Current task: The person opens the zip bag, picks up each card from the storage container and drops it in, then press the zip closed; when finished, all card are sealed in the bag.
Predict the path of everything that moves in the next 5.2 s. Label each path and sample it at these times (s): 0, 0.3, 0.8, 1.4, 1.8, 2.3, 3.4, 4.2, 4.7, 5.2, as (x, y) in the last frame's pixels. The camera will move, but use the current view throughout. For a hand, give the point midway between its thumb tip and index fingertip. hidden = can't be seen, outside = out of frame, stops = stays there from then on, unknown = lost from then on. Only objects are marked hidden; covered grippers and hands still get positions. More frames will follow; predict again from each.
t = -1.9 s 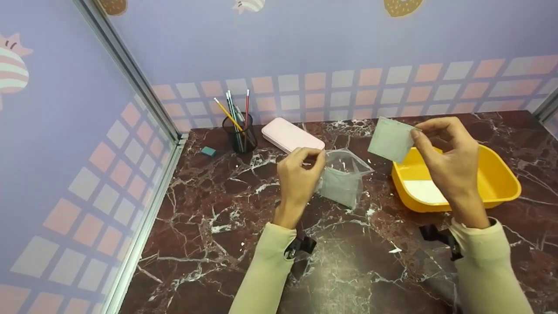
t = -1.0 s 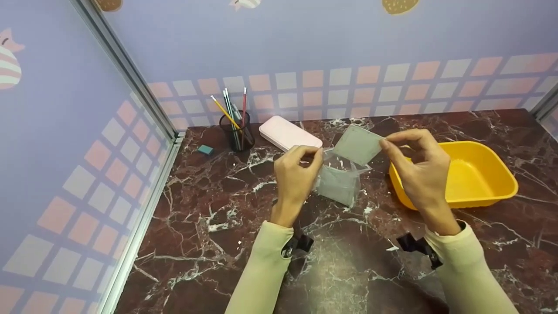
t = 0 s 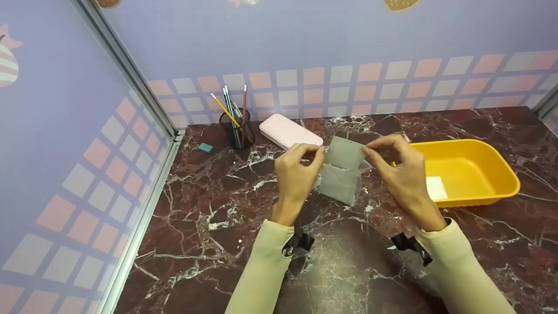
pale square card: (345, 154) (342, 159) (339, 169) (337, 172) (337, 175) hidden hidden hidden hidden hidden
pale square card: (433, 188) (433, 188) (433, 188) (433, 188) (433, 188) hidden (423, 188) (423, 187) (426, 175) (413, 158)
right hand: (365, 146) (358, 150) (351, 157) (351, 165) (350, 166) (373, 148) (404, 174) (405, 177) (416, 155) (416, 136)

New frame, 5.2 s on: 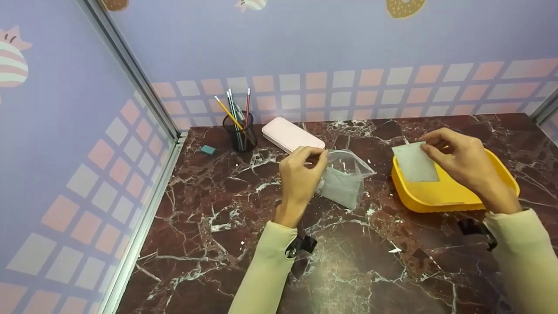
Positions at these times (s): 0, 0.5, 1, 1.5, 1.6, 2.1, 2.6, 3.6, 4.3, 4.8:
pale square card: (416, 162) (399, 150) (383, 144) (365, 147) (362, 149) (352, 157) (347, 164) (343, 176) (343, 179) hidden
right hand: (418, 141) (415, 129) (409, 132) (393, 141) (388, 144) (372, 150) (365, 155) (353, 165) (356, 170) (355, 170)

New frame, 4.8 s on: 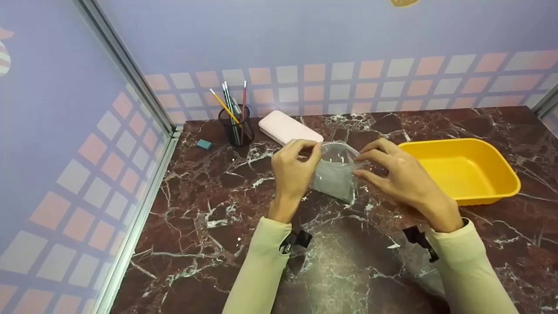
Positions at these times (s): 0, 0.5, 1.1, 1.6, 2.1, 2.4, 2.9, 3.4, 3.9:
clear plastic zip bag: (336, 173) (341, 173) (352, 175) (355, 178) (353, 175) (354, 172) (351, 187) (354, 189) (355, 191)
left hand: (316, 142) (320, 142) (327, 146) (324, 145) (325, 147) (328, 147) (342, 155) (346, 158) (347, 158)
right hand: (354, 164) (365, 157) (374, 149) (378, 143) (379, 141) (378, 141) (350, 156) stops

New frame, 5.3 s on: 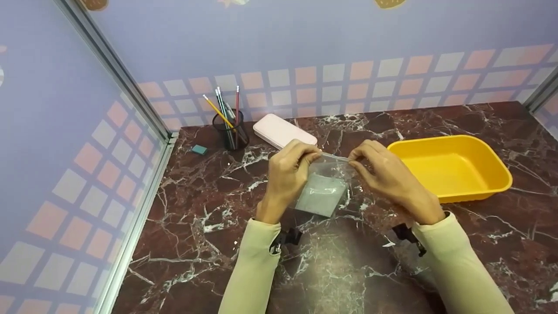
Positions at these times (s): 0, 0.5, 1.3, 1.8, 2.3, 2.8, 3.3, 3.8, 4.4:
clear plastic zip bag: (323, 185) (323, 185) (323, 179) (331, 175) (339, 181) (336, 175) (330, 175) (333, 171) (339, 170)
left hand: (316, 149) (308, 146) (304, 145) (306, 146) (326, 159) (318, 151) stops
right hand: (348, 161) (352, 159) (357, 160) (365, 150) (356, 152) (345, 164) (348, 164) (352, 165) (352, 158)

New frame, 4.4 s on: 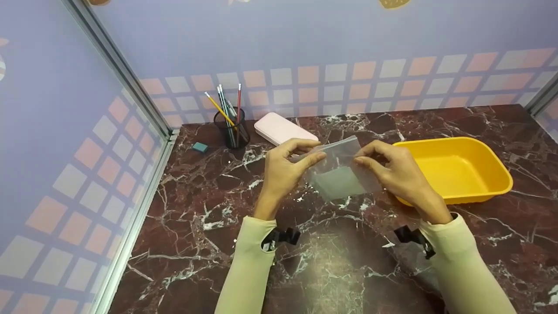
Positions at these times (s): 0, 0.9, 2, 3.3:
clear plastic zip bag: (340, 170) (343, 155) (331, 161) (329, 185)
left hand: (318, 147) (313, 150) (300, 150) (299, 175)
right hand: (354, 158) (366, 141) (353, 149) (344, 171)

